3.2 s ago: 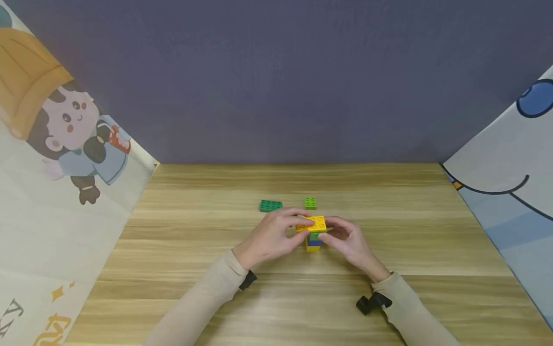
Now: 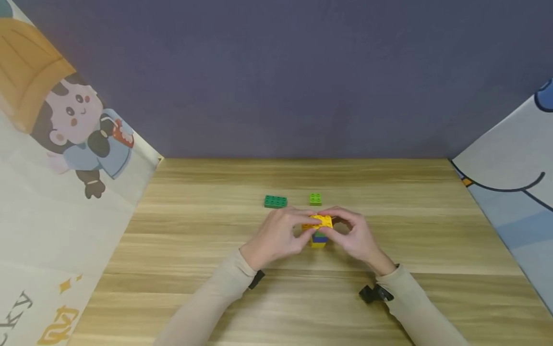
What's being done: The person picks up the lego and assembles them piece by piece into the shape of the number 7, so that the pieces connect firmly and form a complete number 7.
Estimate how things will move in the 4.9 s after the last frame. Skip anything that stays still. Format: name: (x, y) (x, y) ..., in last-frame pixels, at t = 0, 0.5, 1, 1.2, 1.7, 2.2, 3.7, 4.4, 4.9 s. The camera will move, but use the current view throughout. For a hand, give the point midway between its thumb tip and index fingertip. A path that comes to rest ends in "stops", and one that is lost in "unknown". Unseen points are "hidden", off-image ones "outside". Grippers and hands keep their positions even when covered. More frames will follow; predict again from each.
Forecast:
left hand: (322, 228) (321, 229) (318, 225) (312, 225) (301, 225) (294, 226) stops

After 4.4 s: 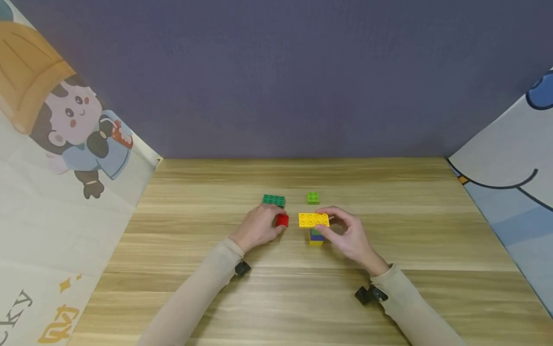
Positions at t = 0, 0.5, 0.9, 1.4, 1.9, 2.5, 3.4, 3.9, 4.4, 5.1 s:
left hand: (288, 222) (288, 224) (288, 223) (290, 222) (292, 223) (293, 223) (298, 225) (299, 222) (300, 222) (302, 226)

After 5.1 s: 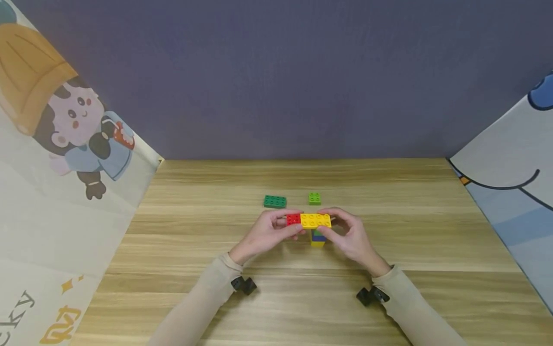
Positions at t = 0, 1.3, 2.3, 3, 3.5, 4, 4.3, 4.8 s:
stacked lego tower with long yellow brick: (317, 226) (323, 207) (319, 221) (319, 224) stops
small red lego brick: (294, 220) (301, 203) (296, 217) (296, 219) (291, 219) stops
left hand: (305, 223) (316, 205) (312, 219) (313, 222) (308, 222) stops
right hand: (322, 222) (328, 204) (323, 217) (326, 216) (323, 206) (308, 203) (302, 204) (293, 200)

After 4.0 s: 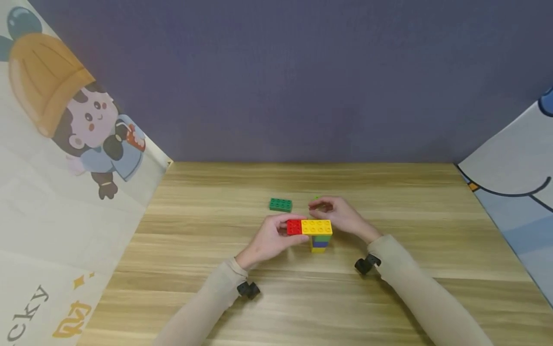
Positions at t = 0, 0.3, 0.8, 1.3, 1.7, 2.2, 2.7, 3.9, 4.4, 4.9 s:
long dark green lego brick: (281, 205) (281, 205) (281, 205) (281, 205) (279, 204) (280, 204) (283, 205) (299, 203) (303, 200) (306, 198)
right hand: (312, 211) (306, 211) (297, 207) (289, 207) (287, 207) (287, 206) (292, 207) (309, 205) (313, 202) (318, 198)

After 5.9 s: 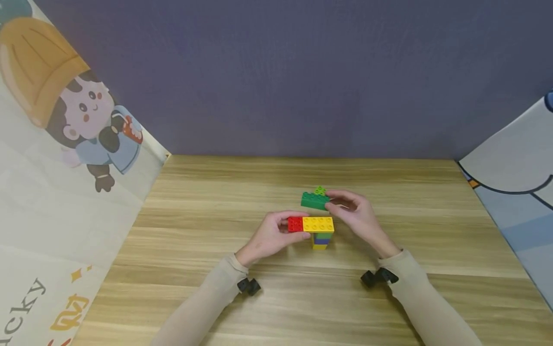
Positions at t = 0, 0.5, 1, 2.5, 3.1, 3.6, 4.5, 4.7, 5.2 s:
small red lego brick: (296, 224) (296, 224) (293, 231) hidden (296, 236) (297, 236) hidden hidden hidden
long dark green lego brick: (315, 201) (316, 205) (310, 217) (304, 225) stops
right hand: (330, 202) (332, 206) (325, 220) (317, 229) stops

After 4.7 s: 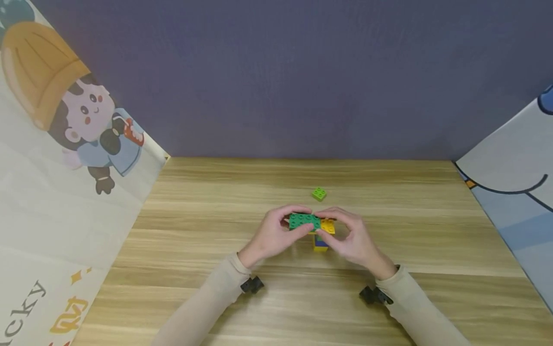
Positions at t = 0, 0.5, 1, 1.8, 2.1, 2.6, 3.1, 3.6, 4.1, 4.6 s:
right hand: (318, 227) (321, 226) (327, 230) (335, 218) (337, 207) (334, 200) (331, 198) (327, 195) stops

